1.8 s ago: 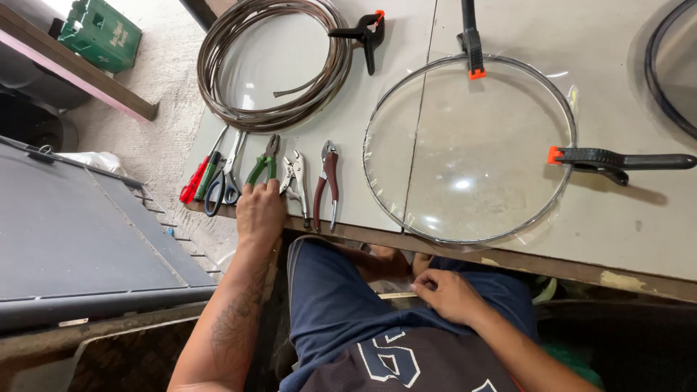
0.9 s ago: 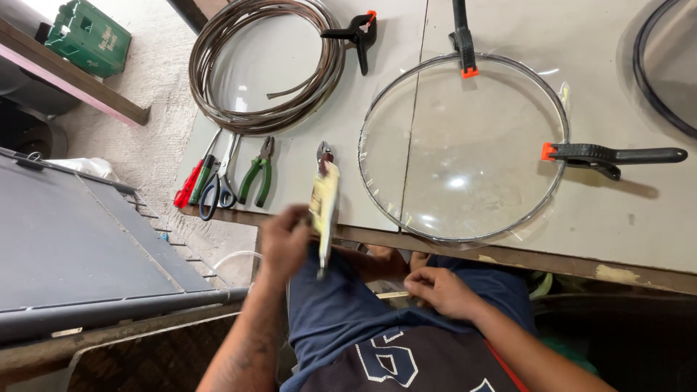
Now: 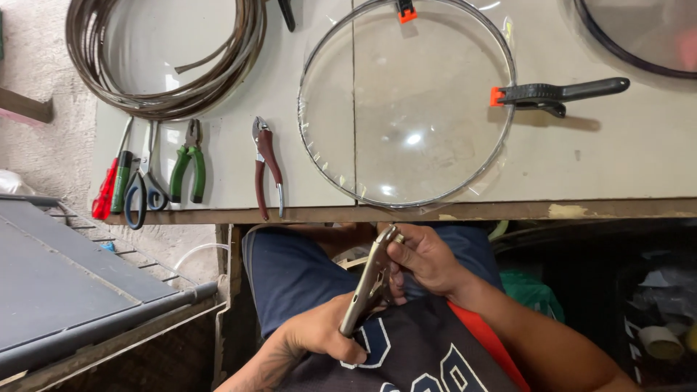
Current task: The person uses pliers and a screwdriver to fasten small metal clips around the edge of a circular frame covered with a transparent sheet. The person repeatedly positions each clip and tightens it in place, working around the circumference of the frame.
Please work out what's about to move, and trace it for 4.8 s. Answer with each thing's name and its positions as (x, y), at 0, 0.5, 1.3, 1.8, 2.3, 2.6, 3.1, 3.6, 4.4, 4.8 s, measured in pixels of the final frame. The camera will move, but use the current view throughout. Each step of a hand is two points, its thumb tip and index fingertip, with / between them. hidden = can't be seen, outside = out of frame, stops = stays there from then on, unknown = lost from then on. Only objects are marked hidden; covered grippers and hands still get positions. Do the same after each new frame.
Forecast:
silver locking pliers: (371, 279) (331, 255) (343, 258) (344, 258) (349, 260) (354, 261) (355, 261) (354, 260) (361, 256) (366, 252)
round metal frame with clamped transparent sheet: (407, 101) (407, 101) (410, 85) (401, 96) (400, 103) (402, 105) (402, 105) (401, 102) (410, 102) (409, 103)
left hand: (359, 357)/(393, 298) (358, 314)/(362, 253) (363, 316)/(369, 257) (360, 310)/(364, 252) (360, 311)/(363, 255) (361, 312)/(370, 263) (362, 311)/(370, 263) (360, 313)/(372, 268) (365, 305)/(371, 254) (368, 299)/(377, 243)
right hand: (389, 248)/(385, 253) (422, 212)/(406, 214) (414, 203)/(417, 182) (394, 208)/(412, 198) (383, 207)/(404, 205) (380, 202)/(400, 209) (379, 201)/(400, 208) (374, 215)/(400, 204) (374, 194)/(395, 204) (376, 192)/(395, 218)

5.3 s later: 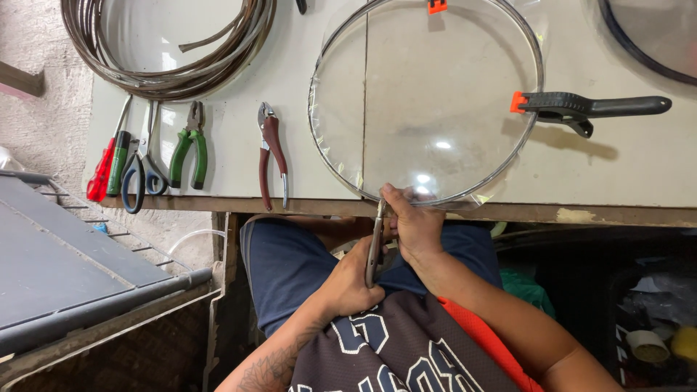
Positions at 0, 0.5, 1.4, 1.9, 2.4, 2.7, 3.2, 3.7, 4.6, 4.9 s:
left hand: (379, 289)/(388, 240) (373, 288)/(385, 249) (372, 287)/(381, 258) (370, 290)/(379, 265) (362, 296)/(371, 274) (369, 300)/(379, 273) (373, 303)/(383, 273) (374, 302)/(388, 260) (377, 301)/(392, 261) (374, 299)/(383, 269)
right hand: (383, 186)/(396, 204) (380, 185)/(387, 202) (386, 185)/(403, 200) (395, 206)/(403, 201) (390, 203)/(397, 221) (395, 201)/(403, 224) stops

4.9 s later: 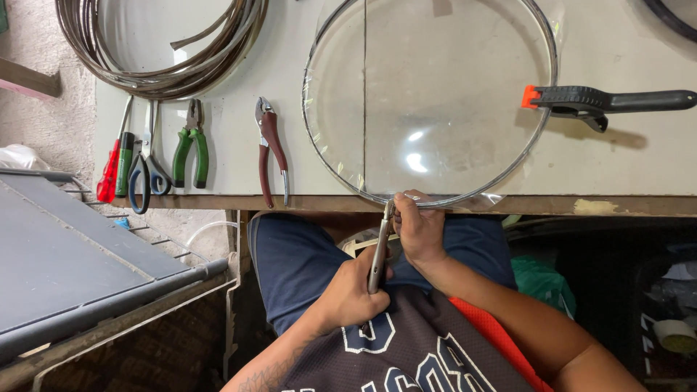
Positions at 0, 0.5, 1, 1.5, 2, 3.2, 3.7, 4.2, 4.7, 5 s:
silver locking pliers: (381, 247) (381, 247) (380, 246) (368, 238) (381, 263) (369, 277) (377, 284) (388, 290) stops
maroon-handled pliers: (271, 149) (271, 149) (271, 149) (271, 149) (271, 149) (291, 234) (336, 240) (336, 239) (333, 236) (328, 239)
round metal frame with clamped transparent sheet: (429, 91) (430, 91) (429, 91) (427, 77) (427, 89) (423, 104) (428, 105) (432, 112) stops
left hand: (377, 296)/(387, 266) (375, 296)/(383, 276) (375, 292)/(381, 277) (373, 276)/(373, 268) (378, 268)/(346, 296) (309, 251)/(311, 267) (338, 272)/(362, 250) (341, 255)/(363, 238) (331, 255)/(349, 248) (329, 252)/(339, 233)
right hand: (399, 195)/(406, 216) (400, 194)/(404, 214) (398, 210)/(392, 228) (370, 296)/(355, 293) (348, 334)/(340, 332) (344, 339)/(346, 340) (346, 353)/(350, 356) (364, 342)/(365, 353) (363, 342)/(361, 353) (362, 342)/(360, 351)

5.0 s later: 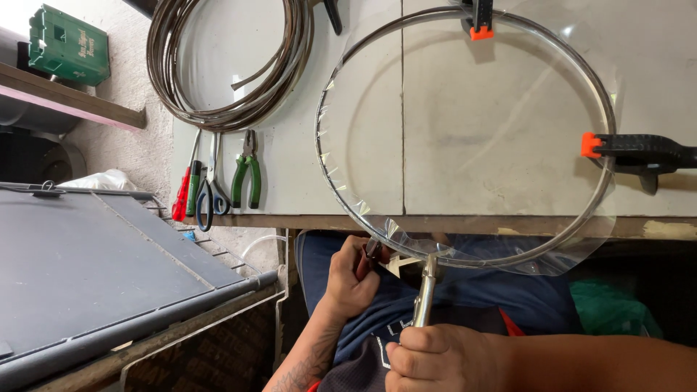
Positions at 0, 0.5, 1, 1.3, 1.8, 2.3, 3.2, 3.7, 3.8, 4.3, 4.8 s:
silver locking pliers: (421, 313) (411, 301) (405, 301) (405, 302) (399, 290) (397, 291) (394, 286) (391, 286) (392, 287) (393, 286) (389, 277)
maroon-handled pliers: (367, 258) (361, 257) (372, 254) (374, 253) (365, 256) (375, 251) (375, 253) (377, 255) (383, 254) (388, 251) (382, 258)
round metal frame with clamped transparent sheet: (466, 137) (467, 130) (463, 131) (463, 132) (469, 125) stops
left hand: (368, 271)/(377, 252) (356, 282)/(357, 266) (372, 276)/(386, 270) (375, 268)/(383, 270) (362, 280)/(372, 285) (376, 270)/(393, 262) (375, 273)/(381, 277) (381, 278)/(393, 274) (389, 264)/(392, 275) (389, 265)/(371, 276) (385, 256)/(375, 284)
right hand: (398, 364)/(396, 373) (366, 377)/(388, 370) (366, 370)/(374, 377) (367, 368)/(378, 377) (369, 351)/(367, 360) (369, 353)/(367, 360) (361, 351)/(362, 357) (359, 339)/(361, 354) (360, 340)/(361, 358) (358, 346)/(358, 357) (359, 321)/(360, 339)

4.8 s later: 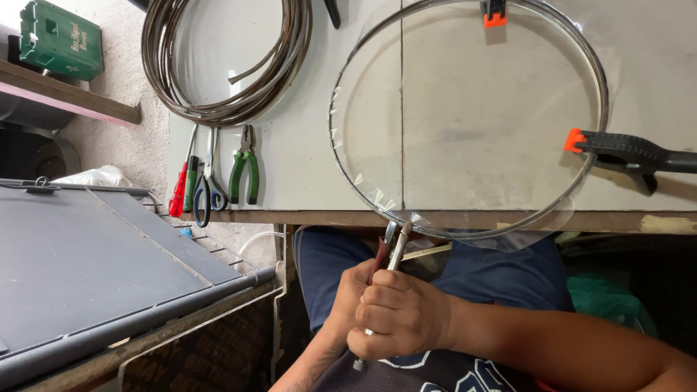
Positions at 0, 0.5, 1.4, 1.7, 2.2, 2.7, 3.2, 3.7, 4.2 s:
silver locking pliers: (390, 273) (398, 276) (401, 277) (400, 278) (401, 278) (404, 284) stops
maroon-handled pliers: (382, 254) (381, 259) (370, 257) (373, 258) (373, 258) (364, 255) (358, 252) (353, 248) (349, 246)
round metal frame with clamped transparent sheet: (469, 117) (474, 118) (479, 121) stops
left hand: (385, 252)/(375, 280) (385, 284)/(387, 288) (361, 294)/(375, 295) (363, 292)/(379, 293) (361, 294)/(360, 297) (356, 288)/(370, 287) (349, 283)/(354, 288) (342, 279)/(357, 275) (334, 280)/(328, 280)
right hand: (360, 317)/(362, 335) (372, 322)/(373, 335) (376, 320)/(379, 333) (376, 320)/(378, 333) (375, 321)/(378, 333) (379, 336)/(382, 343) (379, 332)/(380, 341) (386, 337)/(387, 350) (382, 328)/(382, 344)

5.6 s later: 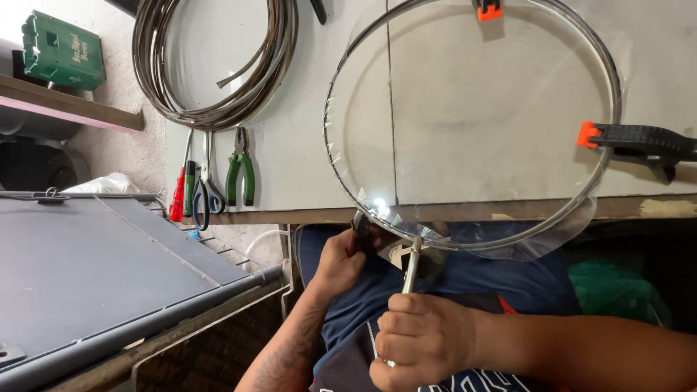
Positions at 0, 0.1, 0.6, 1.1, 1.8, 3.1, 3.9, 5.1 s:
maroon-handled pliers: (358, 236) (359, 237) (364, 240) (369, 245) (363, 246) (376, 248) (379, 252) (390, 253)
left hand: (368, 250)/(371, 249) (363, 255)/(376, 250) (370, 265)/(391, 236) (372, 268)/(382, 266) (375, 263)/(369, 267) (374, 269)/(382, 267) (380, 273)/(389, 269) (396, 273)/(382, 278)
right hand: (380, 354)/(382, 367) (378, 359)/(381, 370) (380, 358)/(383, 367) (384, 354)/(382, 369) (380, 351)/(378, 363) (380, 355)/(380, 361) (376, 348)/(378, 358) (372, 342)/(374, 352)

